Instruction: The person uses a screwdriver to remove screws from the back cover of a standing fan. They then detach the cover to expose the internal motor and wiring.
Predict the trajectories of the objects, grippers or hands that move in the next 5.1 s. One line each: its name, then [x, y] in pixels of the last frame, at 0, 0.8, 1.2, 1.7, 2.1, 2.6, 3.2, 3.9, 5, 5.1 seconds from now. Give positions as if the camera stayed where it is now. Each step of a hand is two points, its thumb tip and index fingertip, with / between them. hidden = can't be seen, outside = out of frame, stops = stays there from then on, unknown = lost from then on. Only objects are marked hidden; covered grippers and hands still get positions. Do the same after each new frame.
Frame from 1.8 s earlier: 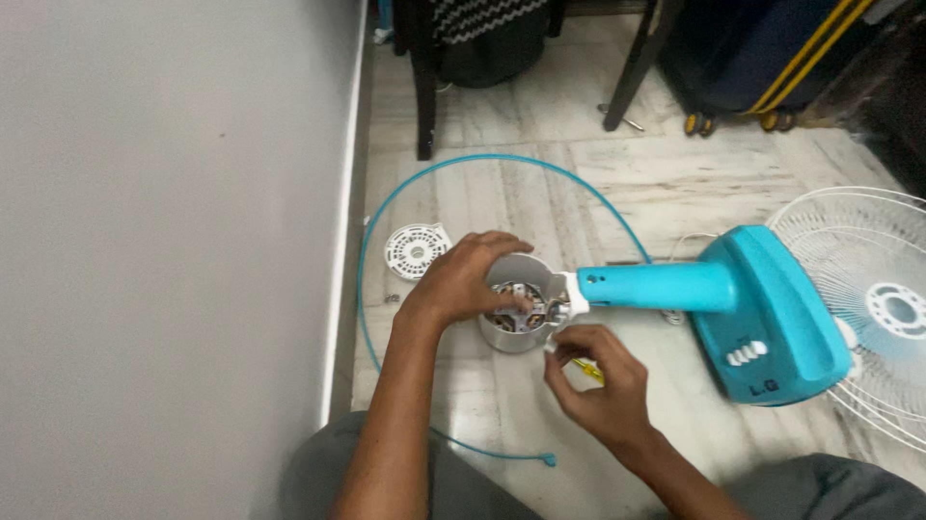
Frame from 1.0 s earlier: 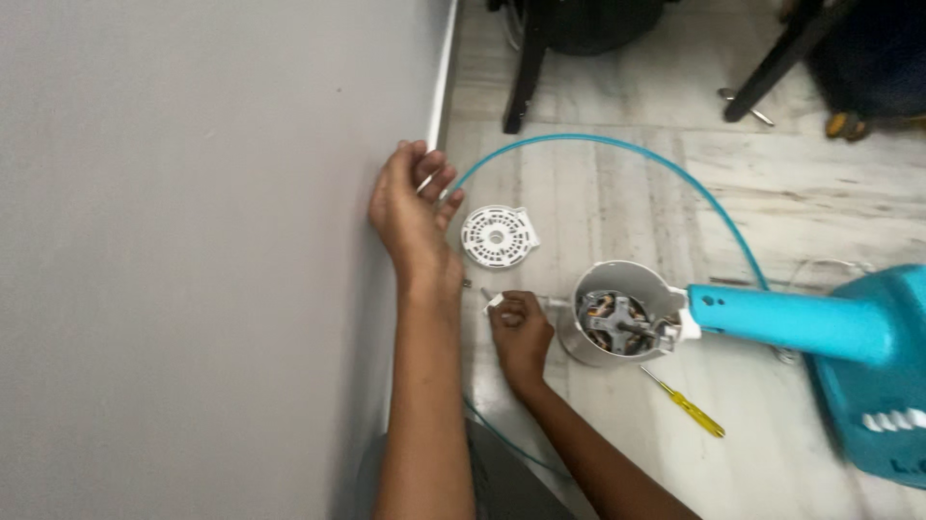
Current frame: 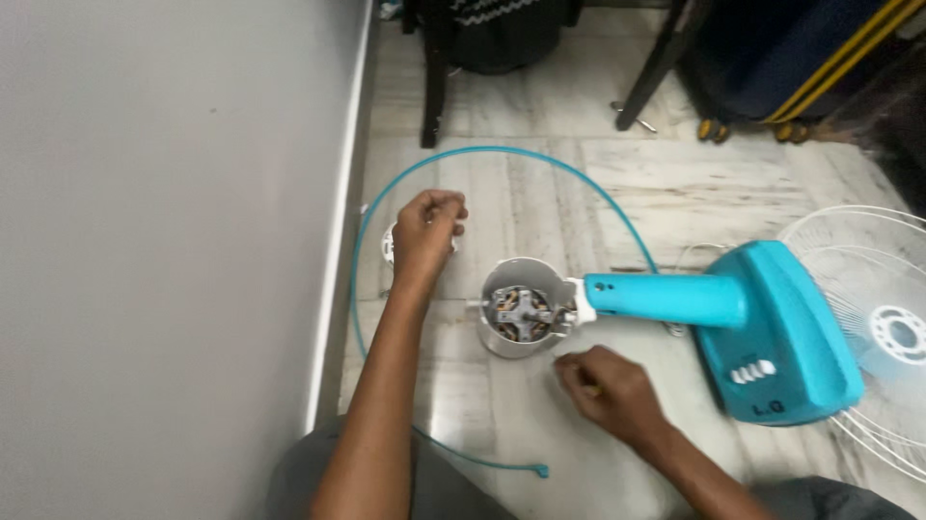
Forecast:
yellow screwdriver: [589, 386] [674, 357] [660, 274] [647, 275] [637, 277] [637, 276] [636, 271] stops
left hand: [458, 199]/[463, 199] [648, 390]/[643, 396] [596, 321]/[609, 320] [585, 299]/[592, 304] stops
right hand: [561, 372]/[561, 364] [684, 371]/[697, 357] [661, 272]/[667, 270] [650, 261]/[658, 261] [631, 263]/[644, 260] [623, 267]/[633, 258] [627, 261]/[633, 240] [641, 259]/[644, 228] [635, 258]/[639, 231] [637, 261]/[635, 227]

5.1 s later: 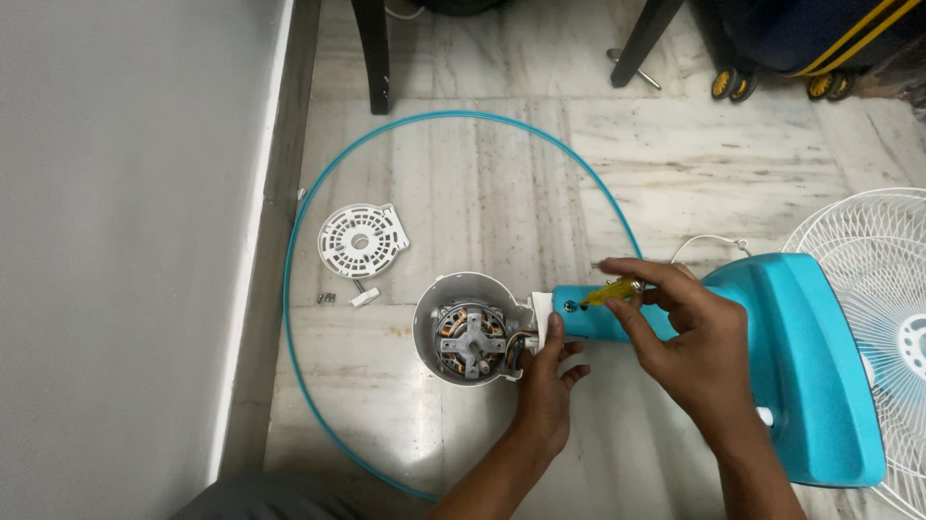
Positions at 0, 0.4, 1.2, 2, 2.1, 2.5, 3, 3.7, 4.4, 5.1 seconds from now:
right hand: [612, 303]/[612, 259] [607, 290]/[610, 249] [597, 297]/[604, 264] [594, 290]/[614, 257] [599, 286]/[627, 249] [597, 286]/[625, 263] [611, 296]/[616, 267] [614, 302]/[632, 273] [610, 310]/[612, 282] [598, 295]/[605, 262]

